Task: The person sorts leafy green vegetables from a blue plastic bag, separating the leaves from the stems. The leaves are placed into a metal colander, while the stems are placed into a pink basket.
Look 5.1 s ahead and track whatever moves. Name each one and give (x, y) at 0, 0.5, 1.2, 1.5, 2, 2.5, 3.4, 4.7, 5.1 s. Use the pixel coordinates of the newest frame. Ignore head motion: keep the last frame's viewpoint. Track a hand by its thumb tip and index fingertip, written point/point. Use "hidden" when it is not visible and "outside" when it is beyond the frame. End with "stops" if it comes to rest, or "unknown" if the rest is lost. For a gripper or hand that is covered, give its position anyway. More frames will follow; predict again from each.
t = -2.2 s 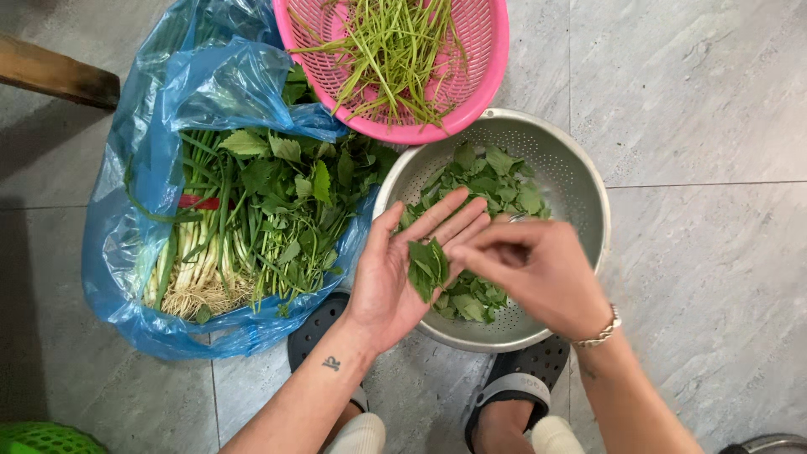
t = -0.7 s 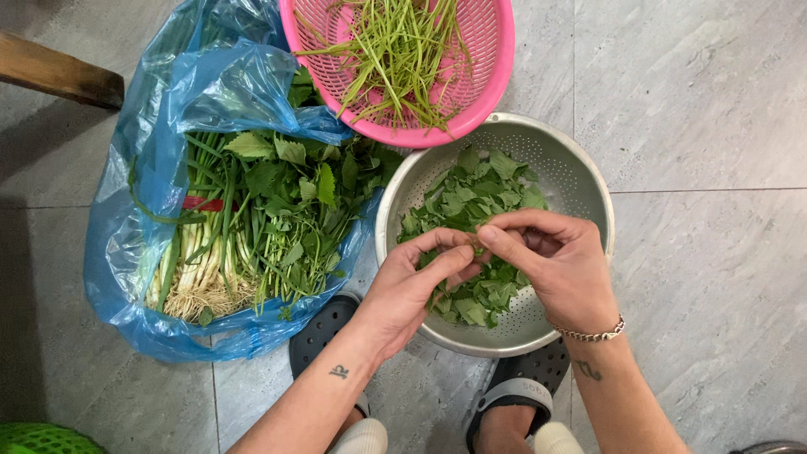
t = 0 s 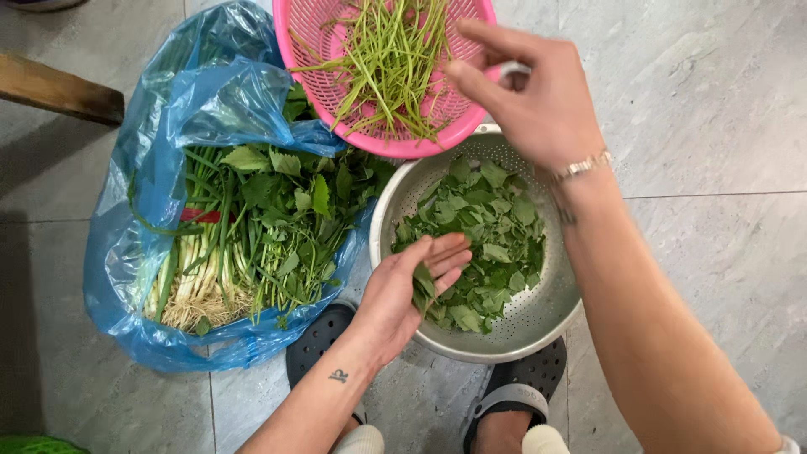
small bunch of green leaves: (424, 285) (414, 272) (418, 273) (430, 267) (433, 261) (442, 269) hidden hidden hidden
left hand: (428, 239)/(460, 237) (373, 212)/(439, 195) (404, 220)/(450, 222) (456, 255)/(470, 252) (460, 261)/(466, 259) (405, 226)/(458, 211) (381, 241)/(391, 227) (320, 271)/(298, 274) (296, 271)/(295, 279)
right hand: (441, 69)/(450, 27) (440, 287)/(451, 276) (458, 293)/(461, 290) (484, 271)/(482, 274) (488, 265)/(486, 269) (505, 259)/(503, 253) (501, 251)/(500, 252) (445, 313)/(438, 288) (411, 332)/(402, 311)

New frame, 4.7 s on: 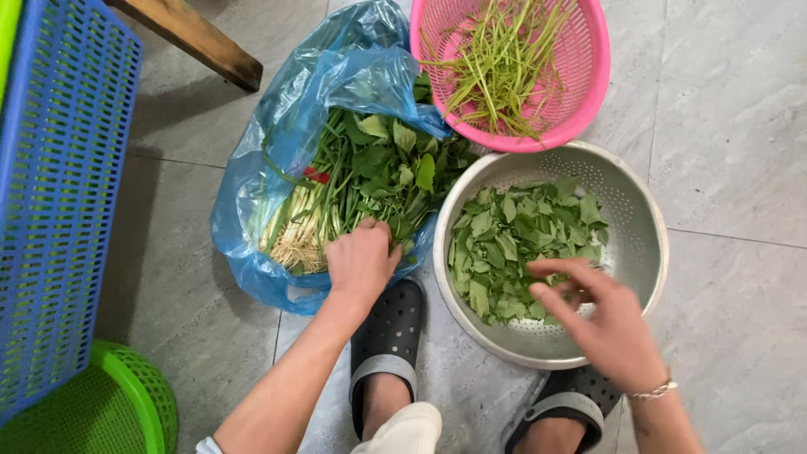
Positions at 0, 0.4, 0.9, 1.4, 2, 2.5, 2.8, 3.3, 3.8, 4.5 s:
long thin leafy green sprig: hidden (391, 233) (434, 258) (539, 260) (568, 275) (565, 279) (571, 281) (582, 277) (578, 278) (574, 292)
left hand: (399, 247)/(379, 247) (390, 237)/(386, 244) (431, 268)/(432, 266) (528, 265)/(543, 264) (574, 303)/(568, 265) (570, 304)/(559, 273) (561, 289)/(548, 272) (574, 304)/(577, 298) (572, 302)/(575, 300) (575, 302)/(577, 278)
right hand: (534, 295)/(528, 272) (499, 306)/(490, 287) (478, 312)/(460, 303) (555, 317)/(544, 314) (581, 329)/(569, 324) (584, 332)/(572, 329) (586, 332)/(573, 331) (592, 325)/(576, 327) (590, 326)/(577, 326) (585, 327)/(576, 320)

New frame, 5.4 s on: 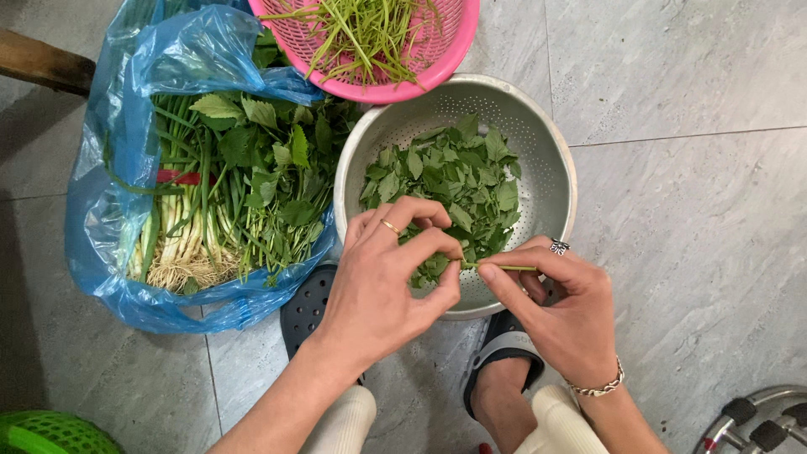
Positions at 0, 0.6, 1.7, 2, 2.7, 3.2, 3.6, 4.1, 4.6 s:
long thin leafy green sprig: (485, 266) (490, 267) (488, 269) (490, 267) (507, 256) (522, 242) (525, 241) (520, 245) (509, 243)
left hand: (452, 266)/(455, 258) (456, 257)/(457, 247) (453, 258)/(454, 259) (454, 249)/(460, 248) (469, 271)/(473, 265) (448, 255)/(457, 256) (455, 267)/(457, 258) (455, 271)/(457, 263) (451, 272)/(452, 270)
right hand: (482, 271)/(481, 269) (488, 272)/(489, 271) (487, 274)/(488, 274) (487, 270)/(488, 270) (479, 266)/(468, 247) (495, 250)/(494, 257) (499, 247)/(494, 252) (473, 266)/(468, 261) (471, 269)/(468, 265)

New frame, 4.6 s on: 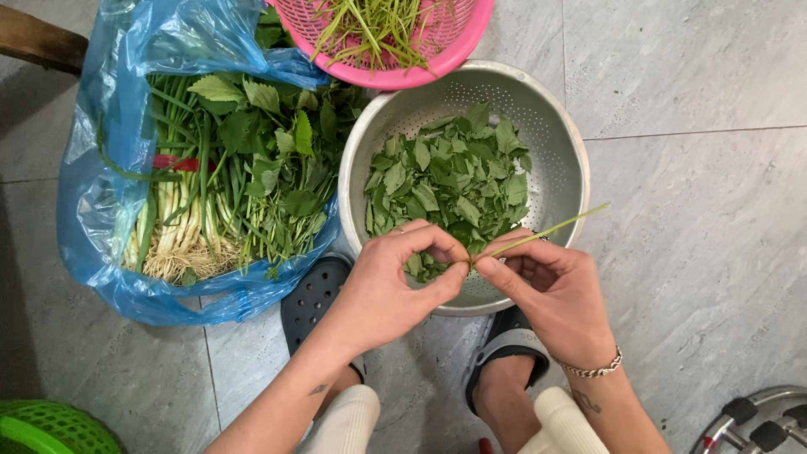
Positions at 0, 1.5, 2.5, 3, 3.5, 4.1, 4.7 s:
long thin leafy green sprig: (522, 241) (512, 240) (505, 242) (514, 232) (494, 246) (494, 239) (500, 244)
left hand: (462, 270)/(463, 268) (465, 266)/(464, 250) (464, 267)/(468, 257) (438, 228)/(439, 230) (463, 260)/(472, 251) (456, 253)/(457, 254) (462, 270)/(454, 258)
right hand: (481, 267)/(478, 263) (486, 253)/(486, 256) (480, 254)/(483, 263) (487, 247)/(487, 251) (477, 267)/(474, 268) (473, 270)/(473, 277) (496, 247)/(488, 254)

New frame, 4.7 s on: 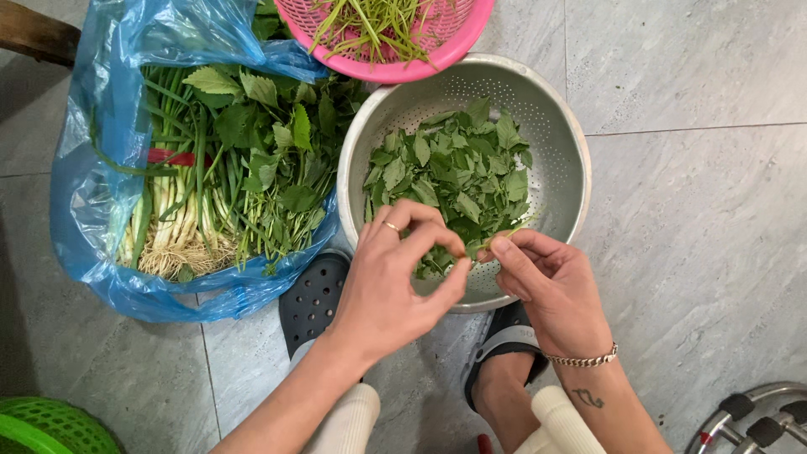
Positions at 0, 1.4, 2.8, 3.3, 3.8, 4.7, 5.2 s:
long thin leafy green sprig: (502, 240) (520, 238) (562, 236) (558, 236) (557, 237) (547, 238) (547, 240)
left hand: (464, 266)/(456, 254) (457, 254)/(460, 250) (429, 259)/(438, 258) (428, 266)/(433, 258) (427, 262)/(435, 259) (474, 249)/(475, 243) (477, 253)/(478, 248)
right hand: (498, 243)/(490, 250) (472, 257)/(483, 249) (498, 237)/(516, 238) (494, 240)/(510, 241) (491, 241)/(505, 240) (488, 240)/(502, 239) (489, 243)/(507, 246)

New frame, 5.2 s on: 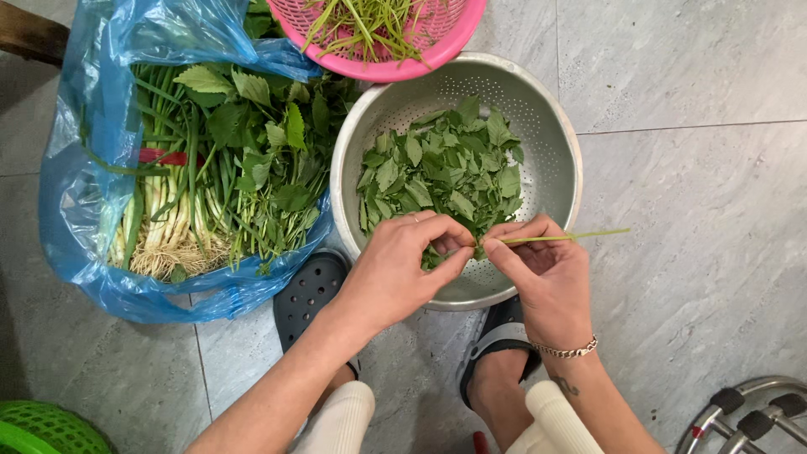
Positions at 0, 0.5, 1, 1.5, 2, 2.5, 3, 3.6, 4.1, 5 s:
long thin leafy green sprig: (540, 238) (532, 239) (519, 235) (516, 236) (519, 236) (524, 236) (525, 236) (527, 234) (527, 234) outside
left hand: (470, 252)/(471, 247) (459, 241)/(463, 240) (469, 254)/(476, 249) (467, 264)/(469, 251) (464, 263)/(468, 250) (457, 255)/(465, 246) (454, 241)/(464, 230) (471, 261)/(473, 245) (461, 241)/(464, 231) (356, 224)/(344, 182)
right hand: (482, 242)/(500, 245) (484, 242)/(501, 246) (498, 234)/(507, 240) (498, 233)/(509, 240) (499, 233)/(509, 238) (496, 232)/(509, 241) (496, 232)/(510, 238) (498, 228)/(509, 236) (501, 227)/(515, 235) outside

